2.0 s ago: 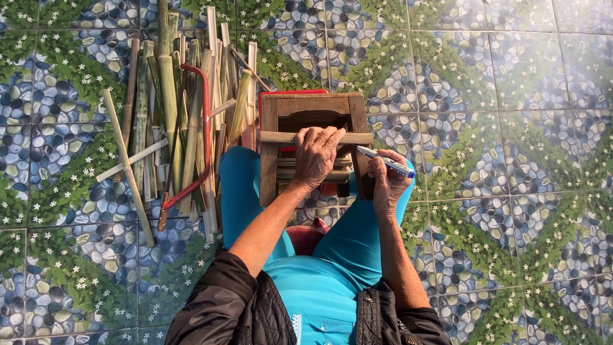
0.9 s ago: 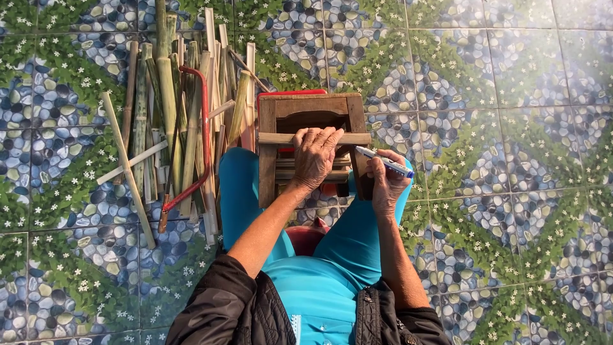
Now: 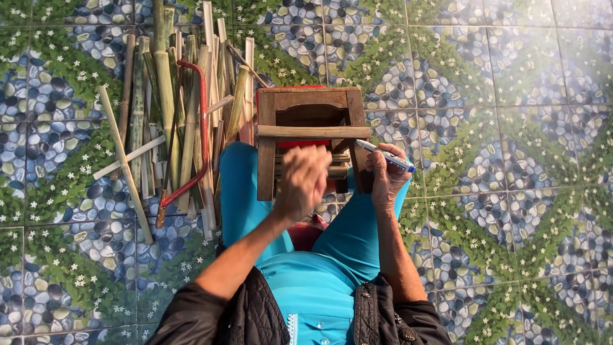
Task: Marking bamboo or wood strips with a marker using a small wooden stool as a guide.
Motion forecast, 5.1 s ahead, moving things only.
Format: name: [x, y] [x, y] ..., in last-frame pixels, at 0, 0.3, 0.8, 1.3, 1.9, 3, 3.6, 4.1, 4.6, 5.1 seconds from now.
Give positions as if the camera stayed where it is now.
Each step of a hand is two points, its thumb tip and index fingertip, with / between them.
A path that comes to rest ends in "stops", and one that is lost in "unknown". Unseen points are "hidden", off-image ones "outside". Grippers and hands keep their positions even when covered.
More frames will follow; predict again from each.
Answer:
white marker with blue end: [385, 156] [387, 154] [390, 153] [399, 158] [380, 175] [393, 179] [391, 172] [424, 178] [408, 178] [408, 179]
flat bamboo strip: hidden hidden hidden [314, 175] [320, 187] [356, 134] [369, 132] [406, 129] [378, 125] [368, 141]
left hand: [325, 172]/[331, 158] [316, 207]/[317, 195] [303, 170]/[305, 167] [306, 173]/[305, 173] [309, 196]/[312, 192] [367, 141]/[358, 141] [365, 156]/[362, 165] [356, 248]/[352, 256] [362, 156]/[364, 157] [372, 156]/[364, 156]
right hand: [375, 151]/[381, 147] [376, 149]/[382, 145] [381, 148]/[386, 144] [392, 152]/[396, 148] [369, 174]/[376, 162] [360, 183]/[388, 168] [368, 170]/[387, 165] [410, 166]/[423, 171] [399, 169]/[414, 169] [391, 170]/[413, 168]

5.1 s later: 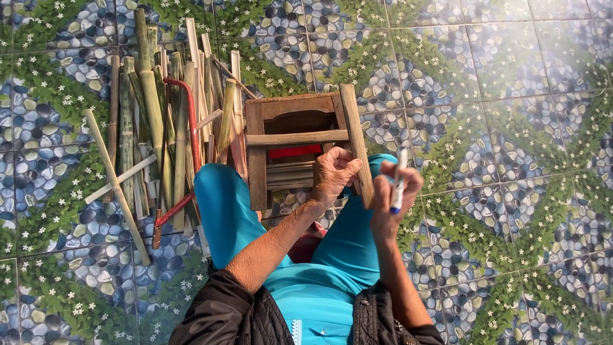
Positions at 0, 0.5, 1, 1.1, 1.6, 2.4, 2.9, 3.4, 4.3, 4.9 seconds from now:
white marker with blue end: [399, 181] [374, 119] [371, 113] [370, 115] [365, 116] [361, 120] [363, 118] [363, 119] [365, 119] [368, 119]
flat bamboo strip: [357, 146] [359, 143] [357, 133] [357, 134] [354, 136] stops
left hand: [362, 160]/[355, 161] [360, 157]/[354, 156] [340, 172]/[339, 170] [341, 176]/[338, 172] [366, 200]/[348, 178] [365, 197]/[352, 182] [366, 198]/[352, 182] [336, 171]/[337, 163] [340, 142]/[337, 134] [341, 141]/[339, 134]
right hand: [382, 174]/[403, 170] [347, 126]/[369, 110] [350, 118]/[368, 104] [349, 120]/[365, 106] [345, 121]/[361, 107] [343, 125]/[358, 110] [338, 125]/[357, 111] [337, 125]/[358, 111] [343, 123]/[360, 111] [345, 122]/[363, 112]

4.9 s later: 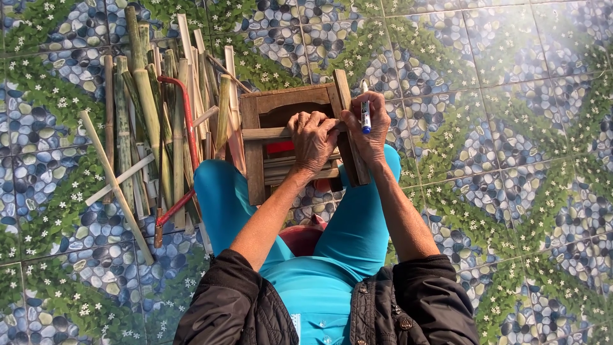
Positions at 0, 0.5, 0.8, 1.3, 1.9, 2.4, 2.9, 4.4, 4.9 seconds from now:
white marker with blue end: [365, 107] [364, 107] [375, 107] [391, 116] [360, 111] [356, 112] [359, 113] [368, 127] [369, 129]
flat bamboo strip: [351, 127] [351, 127] [358, 123] [368, 127] [347, 127] stops
right hand: [341, 111]/[359, 101] [341, 111]/[358, 100] [349, 109]/[371, 98] [371, 113]/[389, 104] [342, 112]/[358, 100] [342, 117]/[353, 104] [339, 117]/[352, 106] [346, 127]/[362, 117] [350, 127]/[364, 118]

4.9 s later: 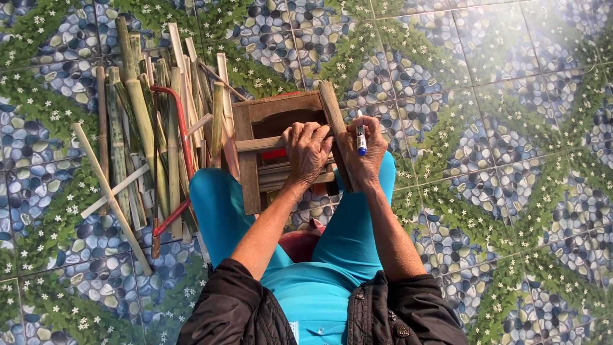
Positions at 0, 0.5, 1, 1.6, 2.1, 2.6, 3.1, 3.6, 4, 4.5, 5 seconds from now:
right hand: [342, 133]/[356, 123] [343, 132]/[354, 124] [341, 131]/[351, 124] [338, 140]/[350, 126] [334, 141]/[349, 124] [336, 141]/[351, 126] [333, 142]/[351, 124] [334, 144]/[352, 124] [338, 143]/[350, 124] stops

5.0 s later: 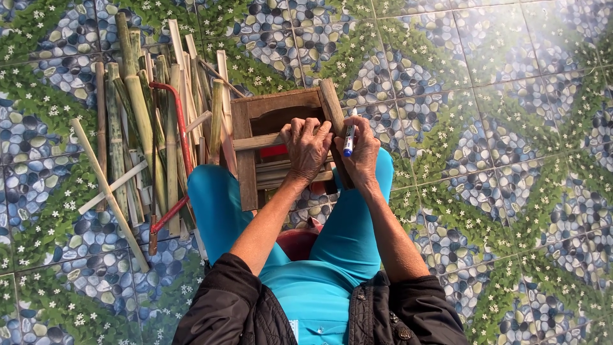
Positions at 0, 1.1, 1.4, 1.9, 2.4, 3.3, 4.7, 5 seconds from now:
left hand: [330, 134]/[328, 128] [329, 135]/[328, 128] [331, 134]/[328, 127] [331, 134]/[328, 127] [331, 135]/[328, 127] [331, 134]/[327, 126] [309, 100]/[312, 88] [330, 96]/[323, 76]

